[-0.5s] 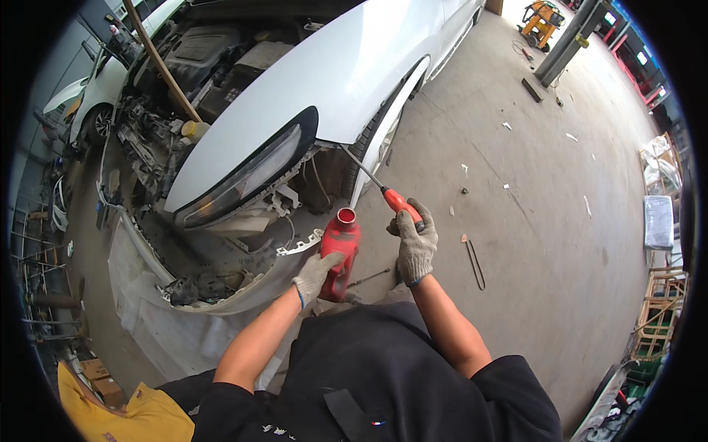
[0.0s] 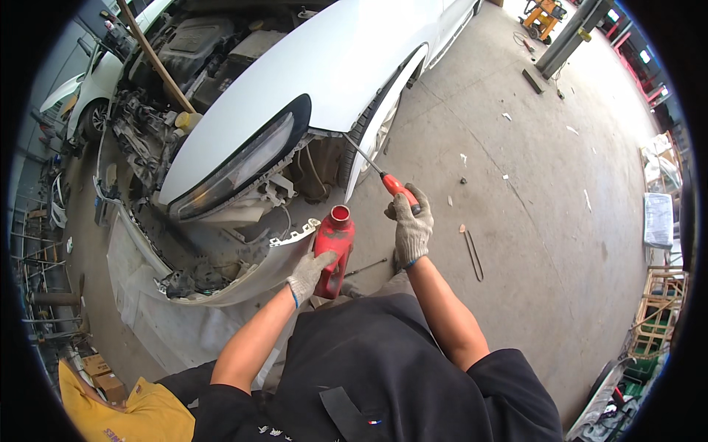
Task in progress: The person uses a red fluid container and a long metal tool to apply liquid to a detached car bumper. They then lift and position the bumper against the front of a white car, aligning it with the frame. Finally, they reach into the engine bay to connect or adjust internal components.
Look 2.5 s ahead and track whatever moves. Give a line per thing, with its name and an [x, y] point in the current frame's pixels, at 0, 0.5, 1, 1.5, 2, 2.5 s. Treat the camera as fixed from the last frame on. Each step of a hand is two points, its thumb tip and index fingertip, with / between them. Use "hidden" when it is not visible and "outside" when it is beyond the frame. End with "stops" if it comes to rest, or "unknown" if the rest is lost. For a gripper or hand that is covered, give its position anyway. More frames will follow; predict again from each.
long red-handled screwdriver: [383, 176] [383, 175] [387, 184] [377, 180] [373, 181] [409, 219]
left hand: [333, 253]/[337, 250] [337, 256]/[341, 253] [335, 261]/[338, 258] [334, 265]/[337, 261] [334, 267]/[337, 263] [341, 265]/[345, 264]
right hand: [401, 196]/[408, 188] [401, 195]/[408, 187] [407, 205]/[413, 197] [399, 203]/[406, 193] [393, 203]/[400, 193] [445, 233]/[449, 216]

